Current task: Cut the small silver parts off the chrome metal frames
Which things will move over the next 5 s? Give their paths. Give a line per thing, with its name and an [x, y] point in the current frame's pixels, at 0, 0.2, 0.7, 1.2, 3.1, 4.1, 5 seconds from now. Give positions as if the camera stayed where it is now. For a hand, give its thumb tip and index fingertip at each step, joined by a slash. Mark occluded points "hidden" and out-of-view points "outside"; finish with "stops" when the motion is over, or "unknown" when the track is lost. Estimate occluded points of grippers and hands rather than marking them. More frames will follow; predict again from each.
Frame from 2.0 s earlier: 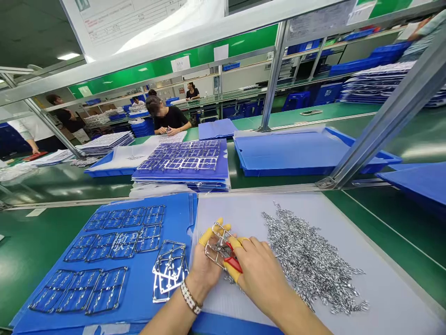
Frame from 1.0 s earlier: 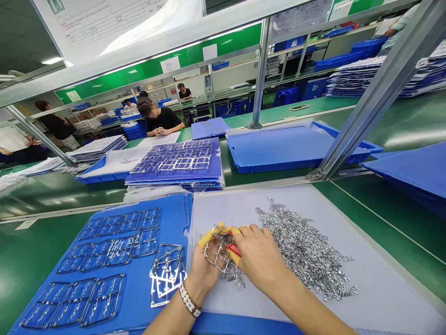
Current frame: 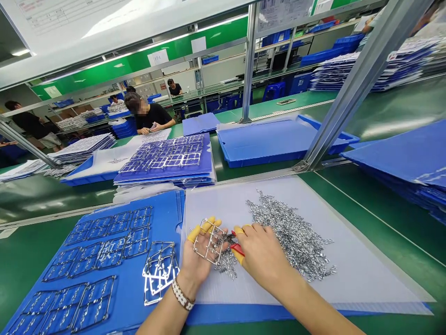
red-handled cutting pliers: [236, 246] [232, 245] [229, 246] [231, 253] hidden [258, 249] [226, 257]
chrome metal frame: [210, 242] [210, 242] [211, 243] [207, 240] [164, 257] stops
chrome metal frame: [137, 243] [137, 243] [137, 243] [137, 243] [117, 255] [115, 241] [213, 240]
left hand: [201, 225]/[213, 219] [202, 225]/[213, 219] [203, 225]/[213, 220] [199, 224]/[209, 217] [123, 260]/[147, 231] [122, 243]/[120, 212] [203, 216]/[220, 212]
right hand: [237, 243]/[238, 236] [232, 244]/[234, 234] [232, 242]/[232, 236] [230, 251]/[230, 240] unknown

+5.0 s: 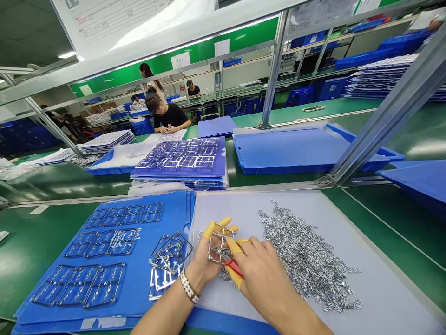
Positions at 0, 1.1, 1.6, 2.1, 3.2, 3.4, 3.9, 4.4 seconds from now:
red-handled cutting pliers: [233, 264] [232, 265] [230, 265] [236, 252] [234, 249] [234, 250] [247, 256] [241, 254]
left hand: [213, 219]/[231, 218] [214, 222]/[229, 218] [215, 223]/[230, 220] [217, 223]/[232, 221] [218, 225]/[232, 223] [219, 226]/[231, 224] [216, 223]/[236, 229] [216, 224]/[236, 231]
right hand: [232, 260]/[230, 244] [232, 260]/[231, 248] [236, 263]/[232, 252] [236, 248]/[236, 238] [239, 245]/[236, 239] [243, 247]/[238, 243] [249, 253]/[248, 243] [251, 251]/[245, 246]

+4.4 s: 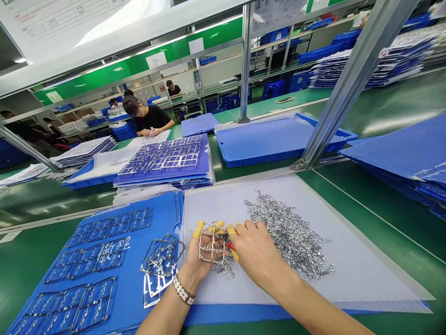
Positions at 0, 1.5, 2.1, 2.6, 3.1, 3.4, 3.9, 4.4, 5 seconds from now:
red-handled cutting pliers: [230, 245] [235, 230] [216, 257] [218, 247] [225, 238] [225, 237] [226, 238] [232, 245] [231, 248]
chrome metal frame: [213, 244] [217, 235] [208, 236] [208, 240] [210, 242] [211, 242] [211, 241] [209, 241] [207, 238]
left hand: [204, 220]/[223, 223] [233, 254]/[213, 216] [195, 220]/[207, 212] [203, 224]/[211, 218] [204, 223]/[212, 216] [205, 224]/[213, 219] [206, 225]/[213, 218] [202, 223]/[212, 218] [199, 223]/[208, 216]
right hand: [239, 240]/[233, 236] [224, 232]/[223, 226] [214, 255]/[207, 239] [219, 246]/[217, 234] [225, 237]/[226, 228] [224, 235]/[225, 227] [230, 236]/[230, 230] [233, 242]/[234, 237] [233, 247]/[232, 239]

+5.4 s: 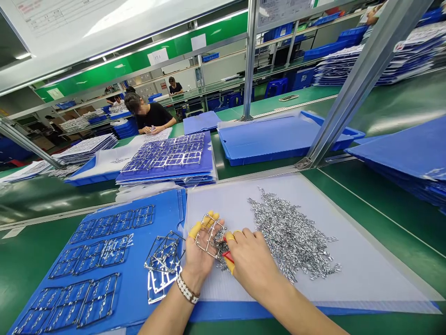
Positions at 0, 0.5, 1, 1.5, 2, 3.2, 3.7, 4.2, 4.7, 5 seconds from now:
red-handled cutting pliers: [227, 252] [238, 251] [251, 244] hidden hidden [227, 250] [224, 250] [228, 237] stops
chrome metal frame: [210, 235] [212, 236] [212, 236] [170, 256] [166, 248] stops
chrome metal frame: [144, 216] [144, 216] [144, 216] [144, 216] [140, 219] [215, 235] [216, 235] [217, 237] stops
left hand: [202, 220]/[210, 214] [207, 223]/[215, 214] [204, 219]/[215, 214] [173, 249]/[172, 229] [153, 228]/[154, 206] [204, 214]/[222, 211] [208, 217]/[222, 214] [208, 216]/[223, 218] stops
right hand: [230, 251]/[229, 243] [240, 249]/[236, 239] [245, 245]/[242, 223] unknown

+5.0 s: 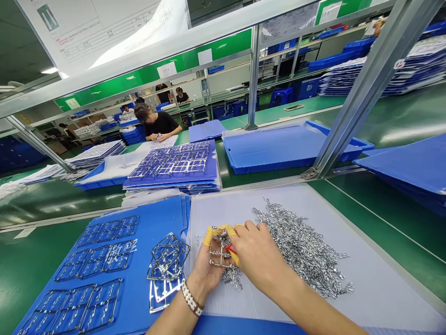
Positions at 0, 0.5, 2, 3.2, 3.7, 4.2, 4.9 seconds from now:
red-handled cutting pliers: [229, 248] [245, 248] [239, 264] [244, 237] [213, 269] [227, 252] [224, 252]
chrome metal frame: [221, 248] [219, 248] [219, 247] [224, 244] [214, 240] [214, 242] [215, 244]
left hand: [213, 226]/[226, 230] [210, 225]/[228, 226] [210, 226]/[228, 226] [237, 255]/[223, 223] [199, 223]/[216, 217] [205, 225]/[216, 218] [208, 226]/[219, 223]
right hand: [238, 244]/[231, 236] [246, 243]/[243, 237] [247, 263]/[245, 263] [233, 239]/[233, 237] [224, 265]/[210, 259] [226, 252]/[224, 240] [228, 250]/[223, 237]

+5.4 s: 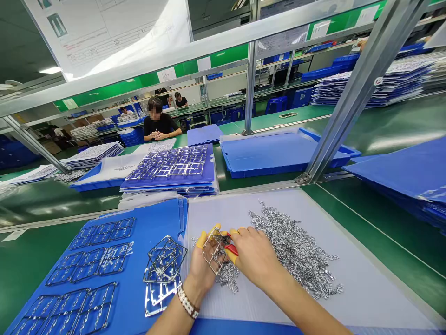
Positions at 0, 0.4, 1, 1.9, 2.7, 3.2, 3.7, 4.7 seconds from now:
red-handled cutting pliers: [231, 246] [229, 245] [227, 245] [227, 245] [232, 254] [228, 266] [225, 265] hidden
chrome metal frame: [216, 249] [215, 249] [215, 248] [215, 249] [214, 249] [211, 247] [209, 245] [168, 258]
left hand: [207, 229]/[220, 225] [207, 230]/[216, 225] [207, 231]/[216, 226] [207, 231]/[217, 226] [204, 230]/[217, 228] [198, 227]/[212, 225] [198, 227]/[211, 225] [178, 258]/[173, 234]
right hand: [231, 244]/[232, 238] [230, 243]/[230, 237] [230, 244]/[230, 238] [232, 244]/[231, 240] [238, 254]/[237, 250] [230, 265]/[230, 255] [229, 263]/[228, 256] unknown

